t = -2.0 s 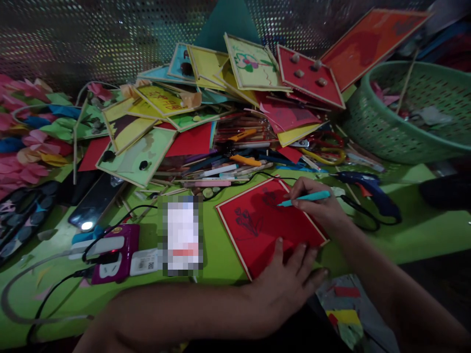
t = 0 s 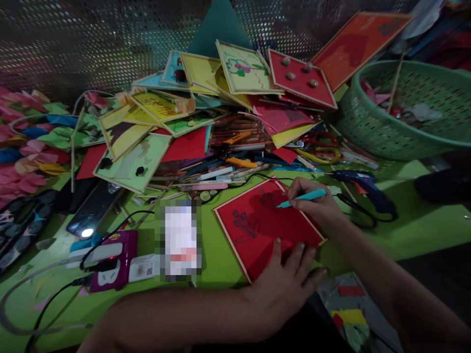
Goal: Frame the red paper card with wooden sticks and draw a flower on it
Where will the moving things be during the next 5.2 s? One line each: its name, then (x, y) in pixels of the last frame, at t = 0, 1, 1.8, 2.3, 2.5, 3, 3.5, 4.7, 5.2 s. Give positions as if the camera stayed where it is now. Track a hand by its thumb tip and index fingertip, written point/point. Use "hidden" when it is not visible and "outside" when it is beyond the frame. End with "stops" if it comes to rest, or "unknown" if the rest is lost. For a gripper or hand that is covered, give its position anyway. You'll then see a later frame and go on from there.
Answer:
teal marker pen: (302, 199) (300, 193) (303, 197) (305, 201) (305, 200) (317, 181) (299, 198) (295, 202) (292, 201)
right hand: (289, 202)/(293, 201) (288, 195)/(291, 193) (290, 200)/(295, 199) (292, 204)/(297, 205) (293, 202)/(297, 202) (307, 184)/(308, 177) (287, 200)/(291, 197) (281, 204)/(288, 204) (279, 204)/(285, 202)

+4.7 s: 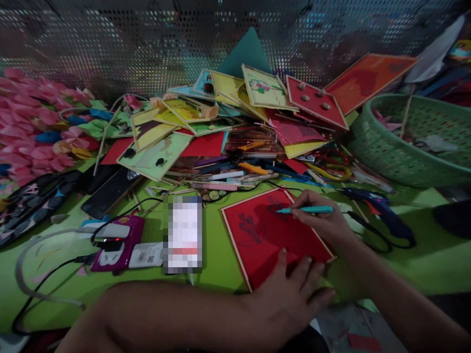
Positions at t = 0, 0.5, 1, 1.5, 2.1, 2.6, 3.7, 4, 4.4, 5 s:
teal marker pen: (305, 210) (302, 209) (302, 208) (305, 209) (305, 209) (317, 212) (313, 213) (310, 213) (307, 214) (300, 218)
right hand: (290, 210)/(297, 212) (288, 210)/(294, 210) (288, 209)/(294, 210) (292, 209)/(298, 211) (293, 209)/(297, 210) (301, 212)/(307, 214) (297, 213)/(303, 216) (295, 214)/(300, 216) (292, 214)/(298, 217) (287, 221)/(291, 221)

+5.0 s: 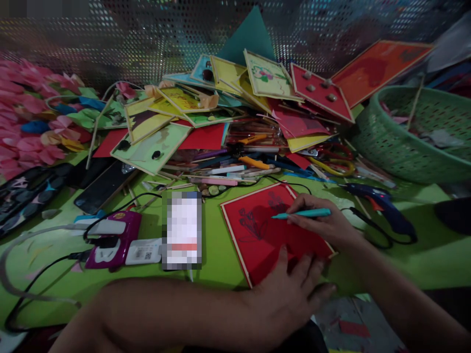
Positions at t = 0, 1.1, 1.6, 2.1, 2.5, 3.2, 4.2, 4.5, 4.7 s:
teal marker pen: (302, 214) (310, 214) (318, 209) (318, 207) (317, 205) (322, 200) (324, 204) (323, 207) (321, 210)
right hand: (288, 217)/(292, 217) (297, 214)/(301, 218) (302, 209)/(310, 213) (303, 206)/(309, 211) (303, 202)/(308, 207) (308, 198)/(314, 204) (308, 202)/(315, 208) (306, 206)/(314, 212) (305, 209)/(313, 214)

